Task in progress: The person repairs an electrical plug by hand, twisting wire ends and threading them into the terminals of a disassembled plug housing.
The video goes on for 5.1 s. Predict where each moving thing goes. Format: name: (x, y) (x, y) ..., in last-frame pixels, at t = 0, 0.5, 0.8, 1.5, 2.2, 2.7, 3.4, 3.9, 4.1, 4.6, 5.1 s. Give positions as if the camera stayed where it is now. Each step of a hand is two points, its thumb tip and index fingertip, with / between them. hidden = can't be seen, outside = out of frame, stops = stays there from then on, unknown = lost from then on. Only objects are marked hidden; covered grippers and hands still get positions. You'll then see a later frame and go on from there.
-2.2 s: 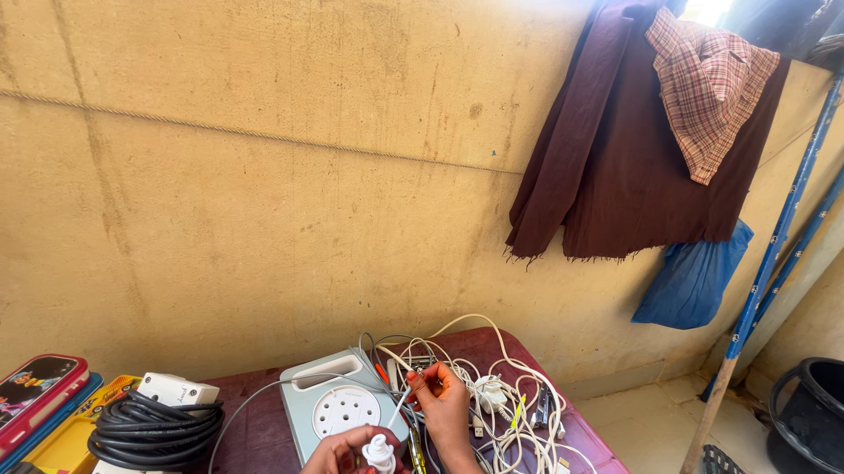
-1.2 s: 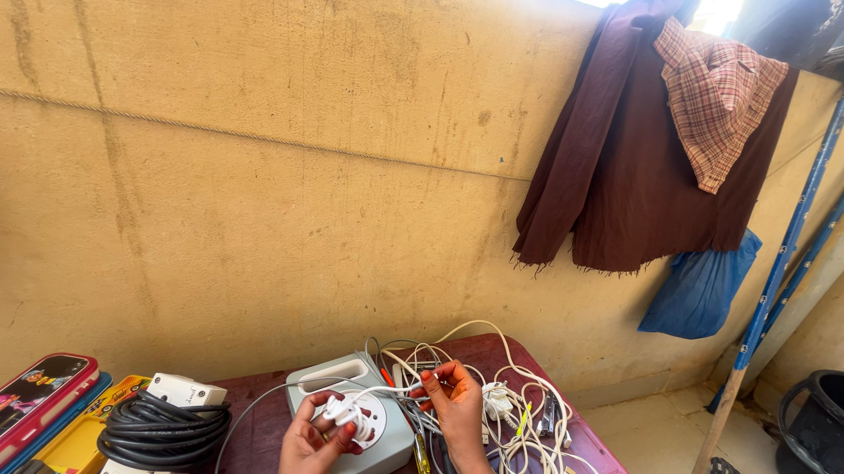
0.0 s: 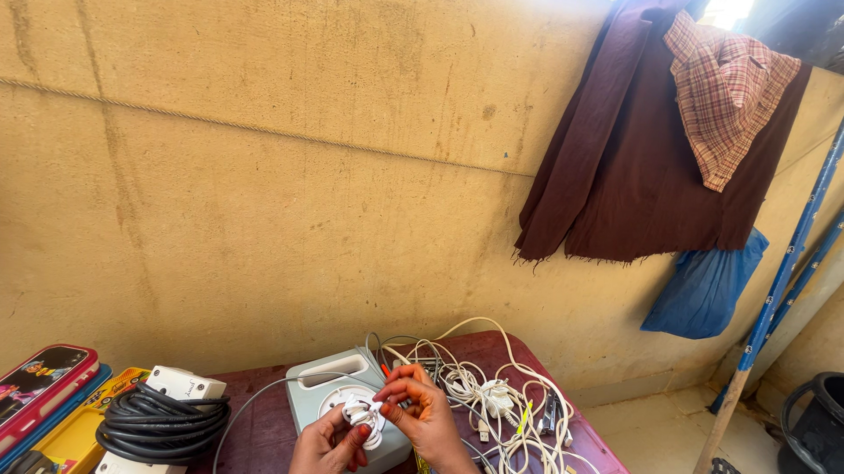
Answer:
left hand: (368, 427)/(372, 413) (354, 419)/(352, 388) (352, 422)/(362, 392) (345, 422)/(362, 397) (350, 428)/(367, 407) (353, 430)/(366, 406) (352, 423)/(362, 404) (343, 419)/(342, 398) (346, 420)/(345, 409) stops
right hand: (379, 408)/(380, 401) (392, 396)/(391, 392) (383, 406)/(387, 397) (385, 404)/(387, 395) (375, 412)/(378, 410) (377, 412)/(381, 411) (371, 416)/(380, 419) (379, 409)/(378, 407) (382, 408)/(379, 408) (379, 412)/(381, 411) (376, 412)/(380, 409)

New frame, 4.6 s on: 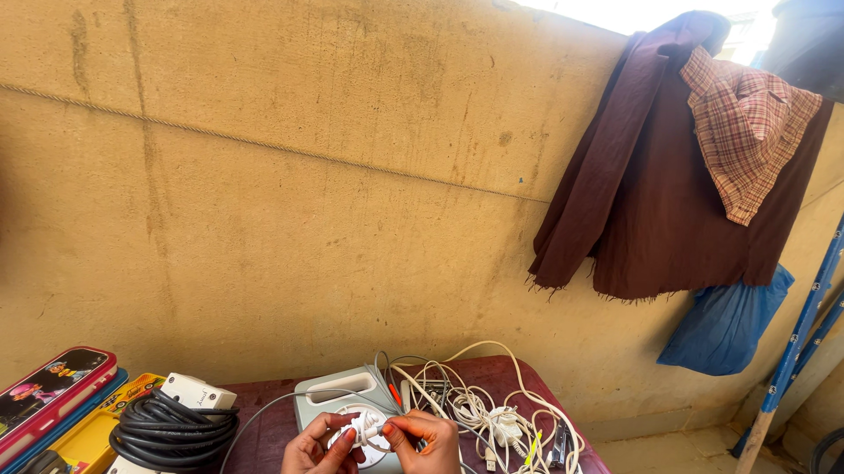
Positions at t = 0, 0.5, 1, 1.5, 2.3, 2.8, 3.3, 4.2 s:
left hand: (352, 432)/(357, 422) (351, 434)/(354, 419) (351, 433)/(362, 419) (354, 439)/(359, 430) (358, 442)/(357, 428) (358, 437)/(360, 424) (366, 438)/(367, 427) (374, 431)/(374, 418)
right hand: (385, 424)/(386, 424) (382, 425)/(385, 422) (385, 427)/(389, 424) (386, 426)/(386, 422) (376, 431)/(385, 421) (383, 421)/(381, 410) (400, 420)/(398, 421) (397, 425)/(398, 408)

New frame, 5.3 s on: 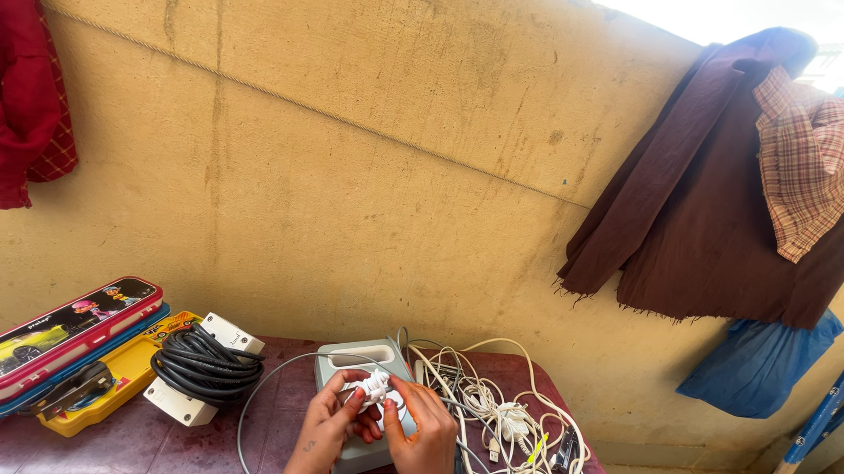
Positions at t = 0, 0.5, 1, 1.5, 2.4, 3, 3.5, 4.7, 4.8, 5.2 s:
bundled white charger cable: (373, 388) (373, 385) (375, 393) (360, 375) (271, 385) (212, 403) hidden hidden hidden hidden
long cream cable: (479, 399) (479, 399) (479, 399) (479, 399) (479, 399) (479, 399) (479, 399) (479, 399) (479, 399) (457, 370)
left hand: (363, 390)/(372, 381) (365, 392)/(369, 380) (374, 399)/(376, 387) (346, 384)/(351, 366) (270, 398)/(257, 379) (208, 410)/(182, 374) (337, 376)/(334, 356) (333, 371)/(333, 366) stops
right hand: (392, 400)/(395, 378) (387, 399)/(404, 370) (392, 407)/(397, 383) (405, 397)/(410, 367) (485, 418)/(490, 389) (482, 415)/(487, 390) (402, 383)/(403, 362) (461, 353)/(460, 341) (481, 359)/(479, 349) (461, 373)/(470, 376)

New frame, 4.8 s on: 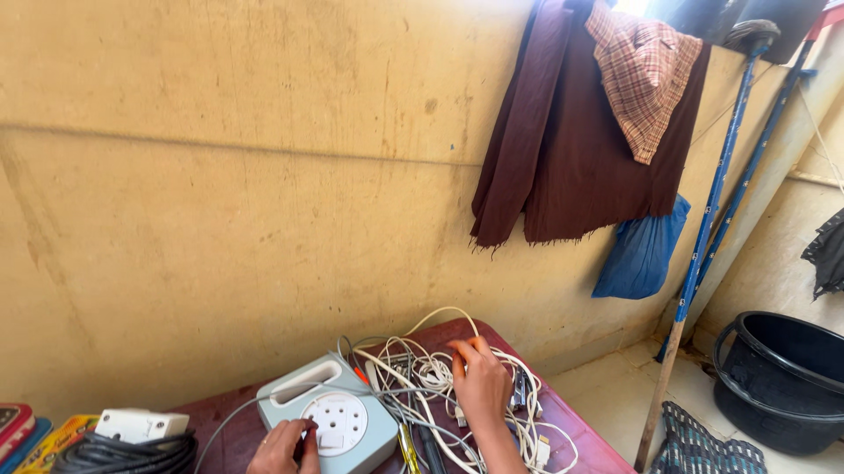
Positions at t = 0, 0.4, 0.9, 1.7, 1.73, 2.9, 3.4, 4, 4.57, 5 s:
long cream cable: (435, 374) (436, 368) (370, 378) (313, 406) (313, 407) (318, 433) (251, 435) (242, 450) (349, 466) (298, 452)
left hand: (311, 432)/(311, 428) (308, 431)/(309, 426) (325, 431)/(308, 393) (254, 432)/(273, 428) (255, 431)/(274, 428) (337, 447)/(332, 420) (279, 428)/(286, 423) (255, 428)/(271, 433) (361, 446)/(356, 430) (323, 437)/(334, 436)
right hand: (457, 352)/(452, 343) (441, 371)/(450, 371) (382, 397)/(378, 392) (428, 396)/(412, 384) (426, 395)/(412, 384) (345, 470)/(318, 439) (415, 398)/(417, 393) (414, 416)/(415, 418) (366, 429)/(365, 419) (386, 407)/(394, 391)

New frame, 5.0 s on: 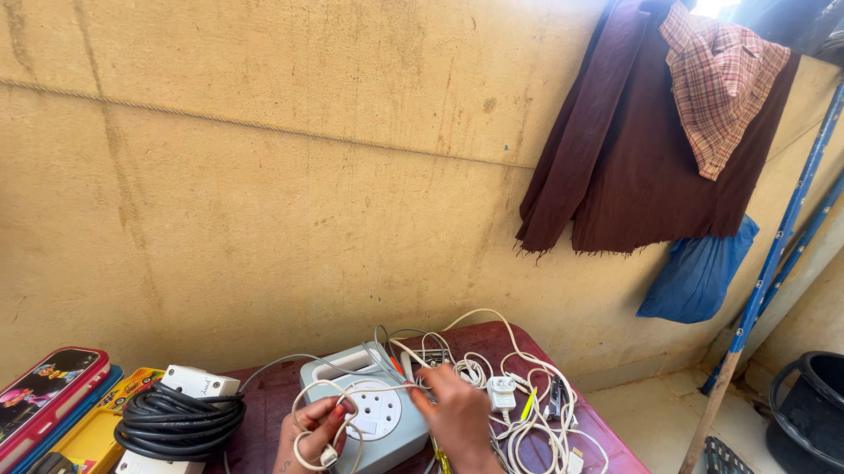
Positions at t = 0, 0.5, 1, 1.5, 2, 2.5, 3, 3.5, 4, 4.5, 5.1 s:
long cream cable: (330, 416) (264, 415) (326, 422) (354, 431) (360, 436) (358, 420) (358, 417) (370, 420) (372, 412) (363, 437) (345, 411)
left hand: (343, 411)/(354, 412) (274, 400)/(284, 397) (343, 408)/(358, 412) (358, 411)/(362, 410) (314, 407)/(320, 403) (320, 409)/(309, 434) (345, 408)/(338, 427) (371, 405)/(357, 407) (369, 417)/(372, 388) (349, 426)/(342, 416) (323, 390)/(326, 396)
right hand: (408, 389)/(416, 375) (528, 340)/(540, 347) (385, 408)/(385, 370) (364, 438)/(363, 406) (515, 355)/(510, 347) (470, 357)/(480, 333) (362, 441)/(370, 416) (378, 422)/(384, 404) (379, 420)/(383, 403) (362, 428)/(356, 405) (353, 402)/(363, 400)

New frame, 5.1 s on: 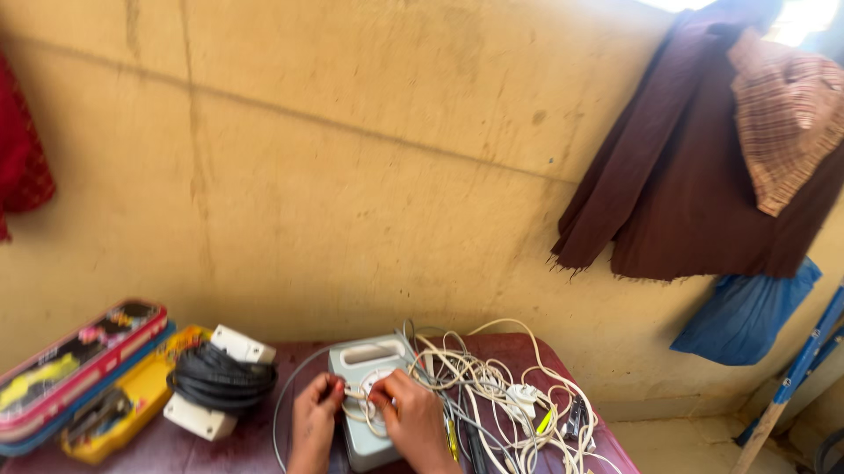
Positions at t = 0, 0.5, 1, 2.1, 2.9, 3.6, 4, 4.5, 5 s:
long cream cable: (361, 404) (365, 384) (366, 410) (377, 411) (372, 377) (353, 385) (352, 387) (349, 394) (368, 404)
left hand: (341, 384)/(344, 390) (351, 359)/(354, 365) (348, 390)/(351, 397) (357, 406)/(358, 397) (368, 406)/(363, 402) (358, 399)/(347, 395) (351, 398)/(348, 394) (351, 400)/(338, 372) (364, 408)/(363, 377)
right hand: (369, 394)/(378, 393) (366, 382)/(378, 379) (371, 404)/(384, 402) (381, 394)/(383, 397) (416, 382)/(407, 360) (388, 426)/(367, 416) (390, 428)/(366, 416) (382, 427)/(375, 418) (380, 404)/(381, 385)

